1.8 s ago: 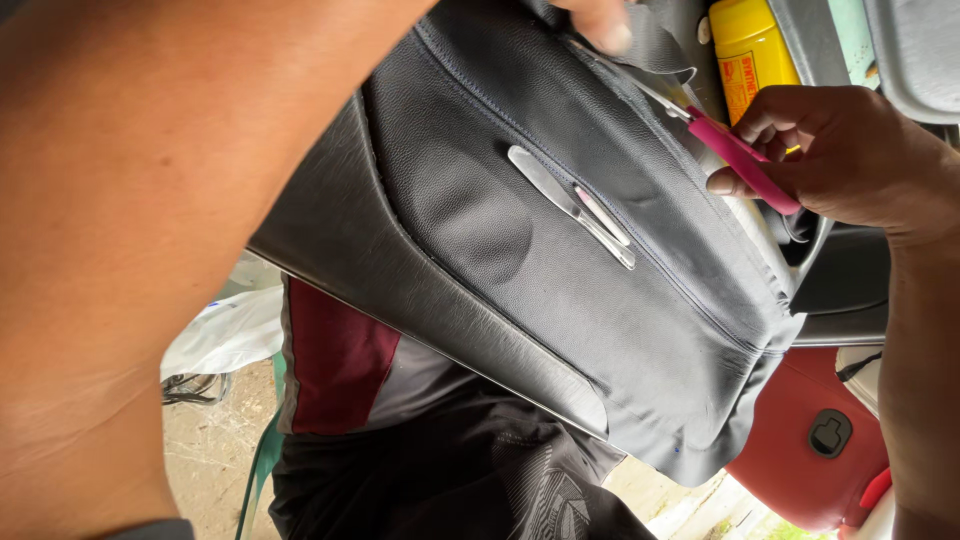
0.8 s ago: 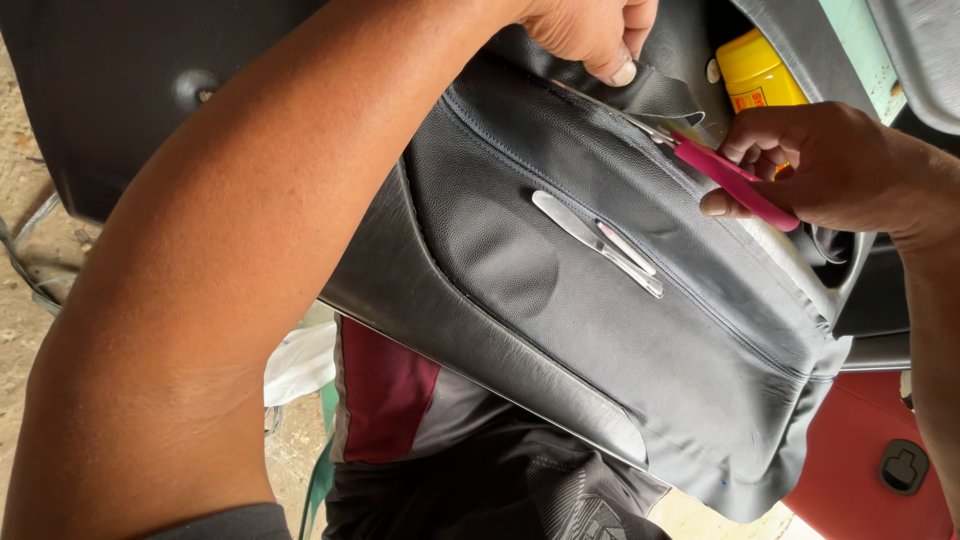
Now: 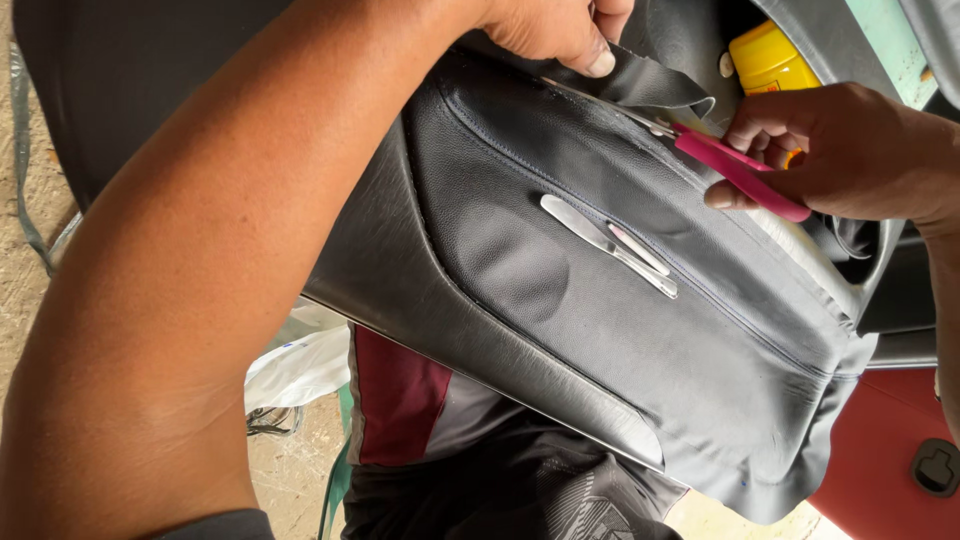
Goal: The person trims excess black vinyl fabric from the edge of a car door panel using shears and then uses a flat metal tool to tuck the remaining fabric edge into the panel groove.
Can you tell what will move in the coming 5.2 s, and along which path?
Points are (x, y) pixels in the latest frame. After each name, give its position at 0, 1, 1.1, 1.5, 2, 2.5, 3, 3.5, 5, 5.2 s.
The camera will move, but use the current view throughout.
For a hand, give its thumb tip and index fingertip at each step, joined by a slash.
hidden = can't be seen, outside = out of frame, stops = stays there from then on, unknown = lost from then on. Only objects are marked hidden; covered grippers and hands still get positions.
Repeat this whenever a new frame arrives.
pink-handled scissors: (682, 139) (688, 125) (694, 124) (699, 127) (698, 127) (694, 138) (719, 138) (721, 137) (687, 138) (683, 137)
strip of excess black vinyl: (657, 83) (655, 81) (660, 79) (644, 72) (649, 76) (641, 91) (639, 93) (626, 87) (629, 79) (631, 79)
left hand: (610, 74)/(601, 64) (629, 66)/(622, 55) (630, 63)/(623, 49) (590, 64)/(581, 45) (604, 63)/(597, 49) (589, 78)/(583, 54) (585, 80)/(568, 63) (538, 72)/(516, 72) (573, 81)/(544, 76) (573, 78)/(544, 76)
right hand: (716, 208)/(738, 169) (723, 207)/(751, 166) (729, 204)/(758, 161) (746, 204)/(776, 162) (736, 206)/(767, 166) (745, 210)/(770, 178) (783, 198)/(796, 160) (791, 194)/(794, 153) (743, 210)/(767, 170) (741, 208)/(762, 168)

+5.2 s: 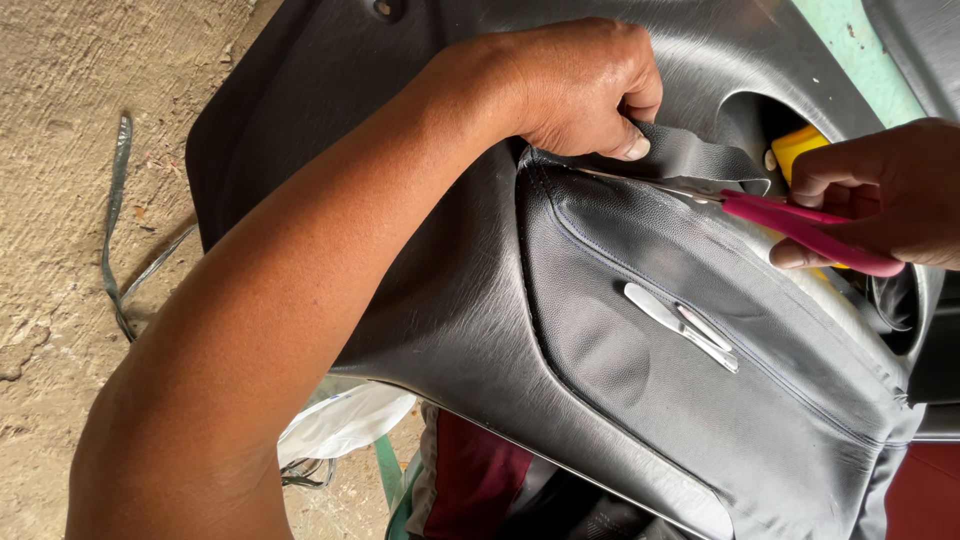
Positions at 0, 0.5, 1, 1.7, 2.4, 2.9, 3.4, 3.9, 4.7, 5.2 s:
pink-handled scissors: (730, 202) (703, 203) (682, 194) (667, 197) (659, 194) (647, 184) (642, 174) (673, 167) (744, 193) (633, 194)
strip of excess black vinyl: (698, 158) (693, 157) (690, 154) (635, 124) (643, 131) (618, 136) (618, 128) (622, 124) (635, 87) (646, 104)
left hand: (642, 154)/(614, 150) (643, 158)/(618, 151) (643, 155)/(617, 151) (551, 163)/(566, 133) (556, 167)/(574, 129) (513, 162)/(555, 140) (507, 168)/(554, 135) (516, 171)/(552, 143) (497, 163)/(515, 152) (523, 178)/(516, 172)
right hand: (791, 271)/(809, 234) (760, 269)/(788, 244) (737, 261)/(773, 231) (717, 252)/(743, 232) (719, 250)/(735, 221) (703, 233)/(715, 194) (701, 222)/(711, 182) (701, 216)/(717, 172) (749, 256)/(776, 203) (691, 254)/(721, 198)

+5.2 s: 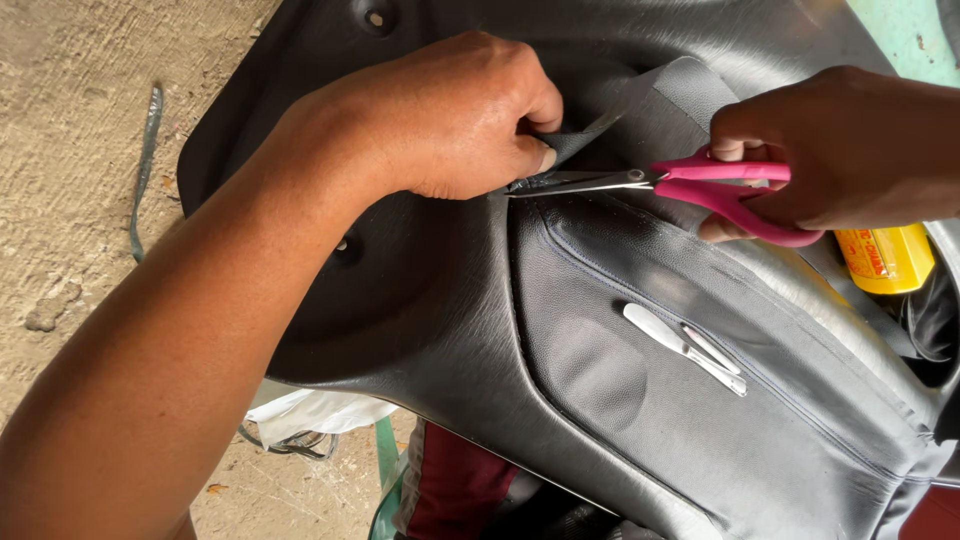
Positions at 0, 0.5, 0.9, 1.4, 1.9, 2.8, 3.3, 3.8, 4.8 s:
pink-handled scissors: (660, 180) (653, 182) (649, 192) (670, 188) (668, 155) (661, 135) (665, 124) (626, 145) (651, 115)
strip of excess black vinyl: (675, 83) (658, 92) (654, 99) (670, 103) (649, 106) (637, 99) (629, 97) (609, 105) (616, 93)
left hand: (541, 159)/(535, 153) (536, 151)/(516, 163) (532, 152)/(511, 160) (532, 154)/(534, 149) (536, 160)/(559, 154) (550, 163)/(582, 115) (556, 152)/(575, 118) (540, 158)/(565, 130) (555, 148)/(569, 114)
right hand: (719, 245)/(756, 186) (695, 250)/(733, 188) (695, 264)/(733, 211) (715, 258)/(749, 212) (726, 213)/(745, 144) (740, 158)/(712, 93) (750, 127)/(720, 71) (721, 145)/(689, 88) (733, 103)/(715, 58)

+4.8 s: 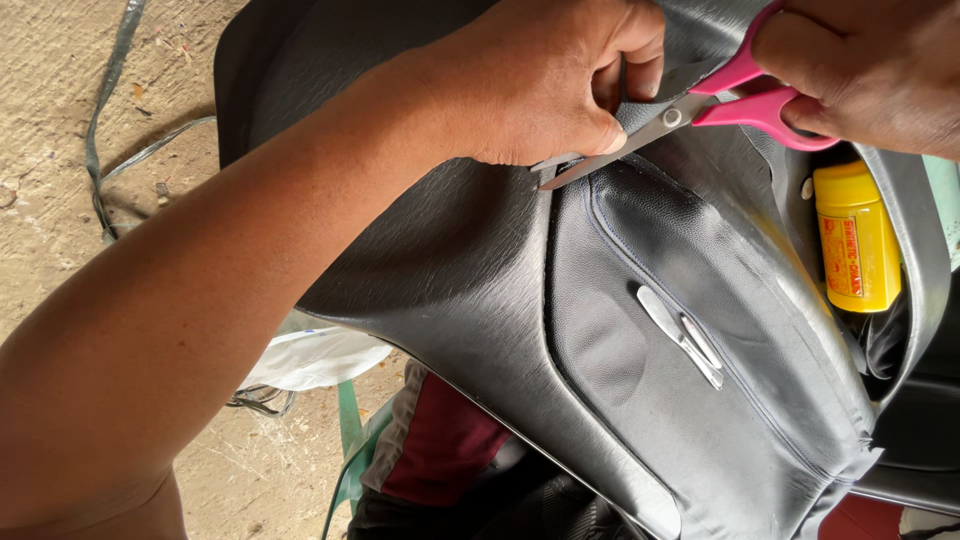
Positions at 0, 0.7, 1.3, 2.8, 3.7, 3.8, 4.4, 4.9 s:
pink-handled scissors: (689, 111) (942, 171) outside (942, 153) (955, 145) (955, 138) (930, 178) outside
strip of excess black vinyl: (682, 79) (699, 100) outside hidden hidden hidden hidden hidden
black car door panel: (723, 243) (723, 243) (723, 243) (723, 243) (723, 243) (723, 243) (783, 234) (661, 223)
left hand: (608, 129)/(630, 95) (429, 115)/(425, 89) (506, 365)/(497, 320) (596, 187)/(611, 137) (577, 189)/(600, 131) (578, 192)/(600, 132) (505, 138)/(504, 119) (235, 30)/(227, 76)
right hand: (769, 110)/(765, 62) (822, 211)/(850, 176) (876, 249)/(904, 226) (793, 215)/(827, 197) (788, 218)/(820, 200) (790, 218)/(824, 198) (791, 227)/(801, 217) (830, 340)/(842, 329)

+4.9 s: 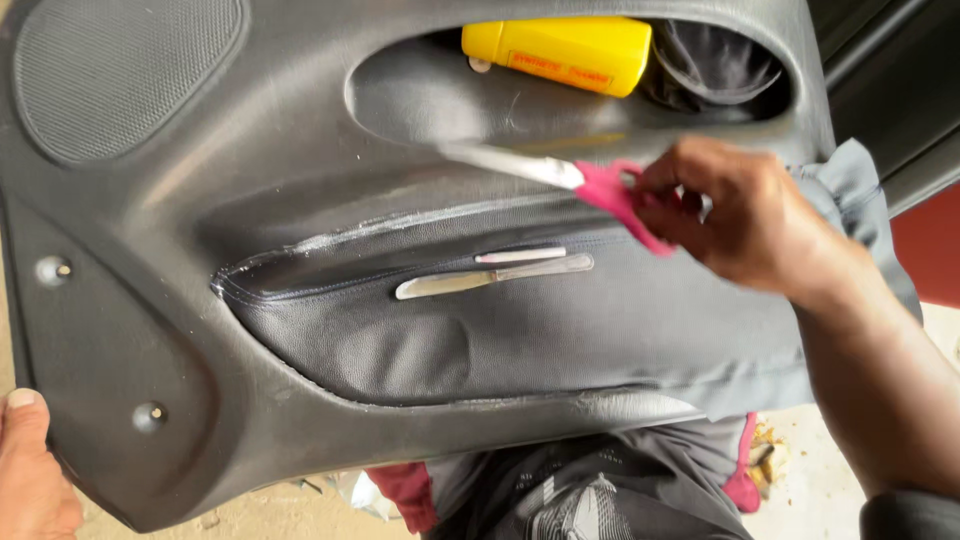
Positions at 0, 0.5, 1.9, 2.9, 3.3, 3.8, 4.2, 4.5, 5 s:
pink-handled scissors: (582, 179) (545, 311) (555, 296) stops
metal butter knife: (495, 276) (495, 276) (495, 276) (495, 276) (476, 242) (471, 249) (467, 255) (467, 243) (466, 243)
black car door panel: (442, 195) (453, 162) stops
left hand: (20, 402)/(60, 416) outside (330, 387)/(282, 337) (315, 373)/(296, 352) (389, 347)/(375, 321) (465, 248)/(459, 240) (456, 249)/(450, 254) (454, 246)/(450, 246) (450, 256)/(444, 254)
right hand: (638, 209)/(640, 189) (596, 319)/(595, 310) (506, 234)/(514, 215) (462, 285)/(463, 264) (496, 255)/(488, 231) (499, 245)/(496, 231) (507, 253)/(505, 238) (513, 248)/(502, 234) (499, 250)/(502, 241)

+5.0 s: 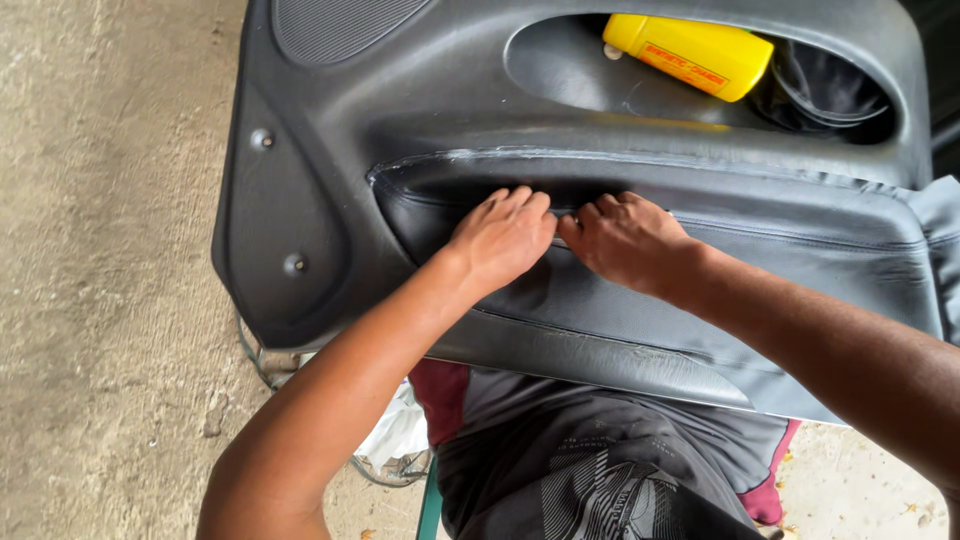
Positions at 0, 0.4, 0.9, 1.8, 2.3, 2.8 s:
metal butter knife: (559, 218) (574, 215) (566, 217) (119, 234) (75, 140) (122, 126)
left hand: (539, 231)/(534, 230) (538, 234)/(531, 233) (545, 227)/(536, 223) (343, 242)/(326, 203) (323, 215)/(304, 204) (336, 219)/(311, 208)
right hand: (583, 236)/(589, 228) (584, 237)/(593, 231) (588, 231)/(596, 221) (255, 158)/(289, 166) (168, 168)/(221, 177) (236, 163)/(249, 175)

